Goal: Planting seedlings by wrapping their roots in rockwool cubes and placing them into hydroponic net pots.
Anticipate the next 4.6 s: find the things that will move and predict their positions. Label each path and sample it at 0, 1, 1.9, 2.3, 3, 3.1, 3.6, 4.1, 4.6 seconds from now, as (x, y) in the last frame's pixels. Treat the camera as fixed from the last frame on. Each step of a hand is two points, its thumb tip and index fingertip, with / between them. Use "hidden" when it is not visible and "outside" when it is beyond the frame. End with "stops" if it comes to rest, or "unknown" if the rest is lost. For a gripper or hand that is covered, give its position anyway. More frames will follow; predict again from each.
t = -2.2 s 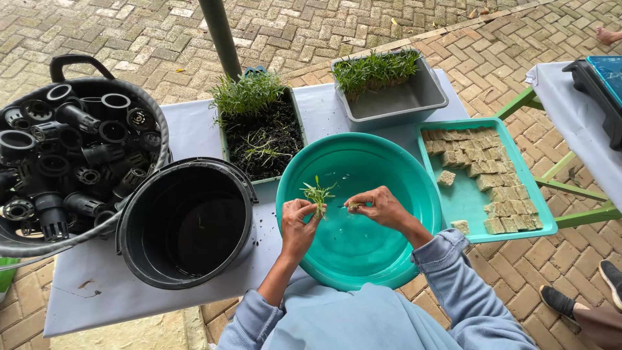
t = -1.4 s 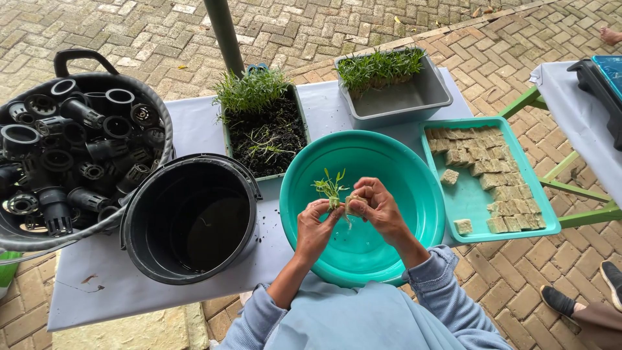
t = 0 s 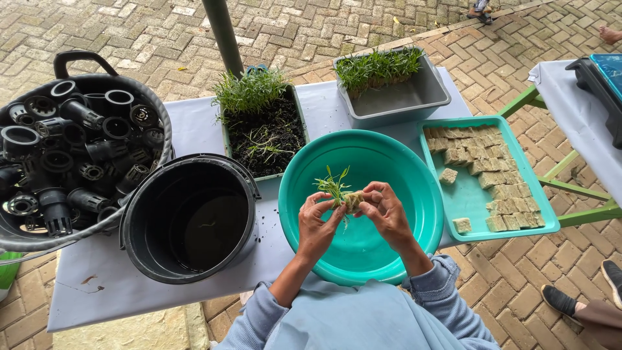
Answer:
bunch of green seedlings: (334, 189) (339, 184) (348, 183) (349, 190) (340, 187) (343, 196) (408, 98) hidden hidden
tan rockwool cube: (353, 202) (352, 205) (353, 200) (349, 208) (332, 203) (334, 206) (387, 105) hidden hidden
left hand: (345, 209)/(342, 202) (350, 205)/(352, 203) (352, 207)/(358, 197) (349, 213)/(342, 180) (329, 210)/(330, 201) (327, 213)/(330, 204) (330, 208)/(326, 192) (331, 217)/(330, 207) (329, 214)/(328, 207)
right hand: (363, 204)/(365, 191) (363, 204)/(365, 197) (360, 215)/(362, 203) (356, 215)/(357, 190) (333, 208)/(339, 200) (332, 214)/(334, 197) (387, 109)/(386, 102) (382, 100)/(388, 102) (381, 103)/(384, 107)

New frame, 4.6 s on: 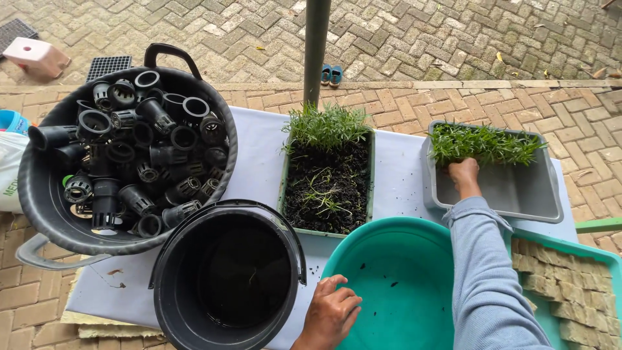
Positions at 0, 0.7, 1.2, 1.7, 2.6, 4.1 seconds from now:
left hand: (357, 310)/(358, 303) (363, 322)/(360, 317) (266, 286)/(265, 279) (256, 289)/(255, 281) (243, 273)/(244, 269) (240, 269)/(241, 266)
right hand: (453, 165)/(454, 168) (464, 182)/(461, 172) (364, 172)/(362, 168) (374, 147)/(379, 145) (384, 139)/(385, 142) (375, 145)/(379, 146)

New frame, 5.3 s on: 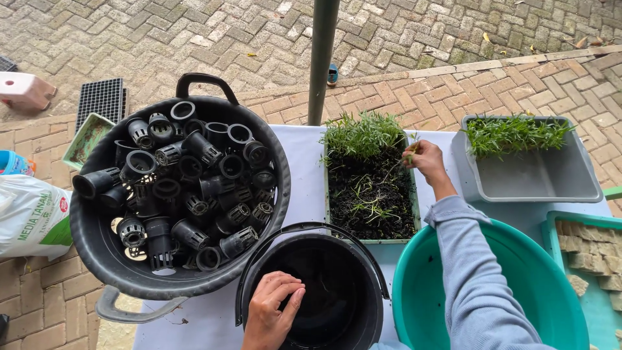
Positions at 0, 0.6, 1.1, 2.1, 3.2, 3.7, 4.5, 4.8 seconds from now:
bunch of green seedlings: (409, 152) (405, 137) (425, 130) (321, 310) (303, 305) (311, 257) (339, 266) (332, 292)
left hand: (303, 290)/(302, 288) (302, 289)/(301, 287) (303, 289)/(303, 288) (317, 333)/(315, 324) (303, 334)/(300, 319) (308, 308)/(306, 293) (309, 308)/(301, 290) (303, 303)/(303, 290)
right hand: (403, 152)/(406, 149) (396, 140)/(399, 139) (416, 129)/(417, 129) (329, 327)/(317, 308) (310, 323)/(302, 304) (322, 263)/(319, 254) (331, 285)/(332, 275) (326, 301)/(328, 290)

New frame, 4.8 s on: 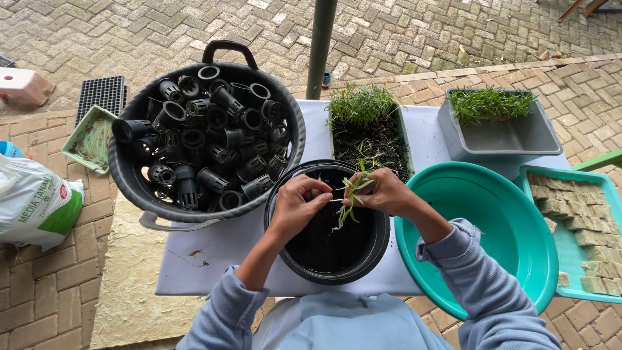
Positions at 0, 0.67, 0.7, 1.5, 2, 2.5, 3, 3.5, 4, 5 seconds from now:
bunch of green seedlings: (353, 192) (324, 190) (324, 190) (315, 196) (313, 192) (315, 191) (318, 196) stops
left hand: (331, 199)/(330, 191) (332, 206)/(333, 203) (332, 206)/(332, 204) (325, 211)/(326, 207) (319, 208)/(319, 204) (320, 209)/(320, 202) (324, 212)/(324, 202) (318, 210)/(320, 204) (320, 209)/(319, 202) (313, 205)/(311, 203)
right hand: (348, 201)/(348, 195) (331, 202)/(335, 194) (330, 201)/(334, 195) (329, 210)/(326, 199) (329, 213)/(326, 200) (328, 213)/(324, 202) (331, 210)/(327, 203) (329, 211)/(324, 206) (332, 209)/(329, 206) (336, 207)/(332, 201)

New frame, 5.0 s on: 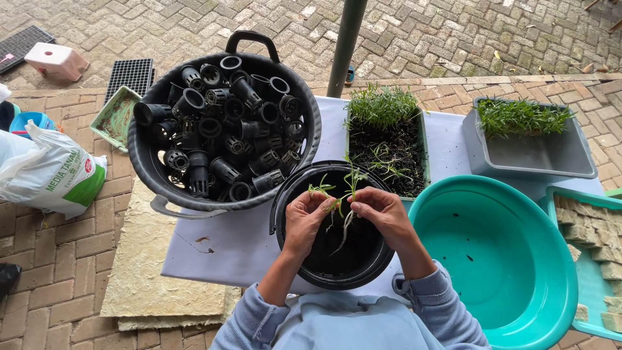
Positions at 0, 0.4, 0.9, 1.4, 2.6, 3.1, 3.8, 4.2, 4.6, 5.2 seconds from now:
bunch of green seedlings: (342, 194) (338, 192) (341, 197) (353, 197) (344, 195) (345, 197) (353, 194) (357, 198) (354, 204) (351, 206)
left hand: (333, 201)/(331, 199) (337, 205)/(337, 202) (341, 209)/(339, 208) (339, 213)/(344, 210) (338, 213)/(339, 211) (338, 215)/(344, 213) (346, 216)/(350, 214) (337, 205)/(347, 203) (348, 220)/(350, 213) (343, 210)/(344, 203)
right hand: (356, 205)/(352, 199) (347, 205)/(342, 199) (345, 207)/(340, 200) (350, 204)/(346, 202) (345, 208)/(340, 198) (343, 207)/(338, 204) (350, 203)/(344, 198) (352, 210)/(349, 205) (353, 211)/(352, 204) (410, 131)/(409, 126)

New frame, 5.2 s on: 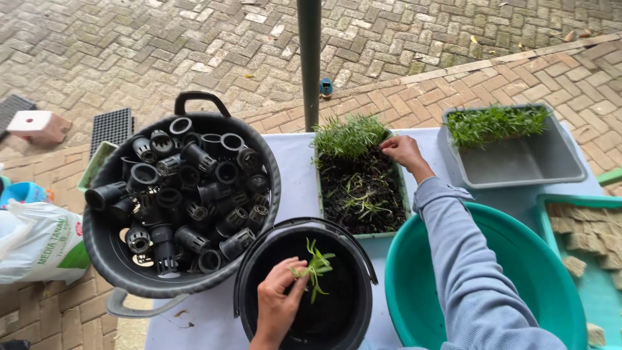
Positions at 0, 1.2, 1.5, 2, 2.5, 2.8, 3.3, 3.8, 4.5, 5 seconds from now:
bunch of green seedlings: (314, 268) (312, 263) (313, 264) (311, 263) (308, 263) (308, 264) (309, 263) (306, 262) (291, 259) (297, 264)
small bunch of green seedlings: hidden hidden hidden (392, 128) (391, 145) (386, 138) (383, 128) (395, 153) (314, 259) (311, 257)
right hand: (383, 151)/(382, 146) (375, 141)/(380, 141) (377, 140)/(382, 143) (391, 127)/(394, 130) (391, 151)/(394, 152) (385, 137)/(387, 137) (380, 134)/(383, 136) (391, 159)/(392, 156) (324, 272)/(318, 267) (314, 273)/(311, 266)

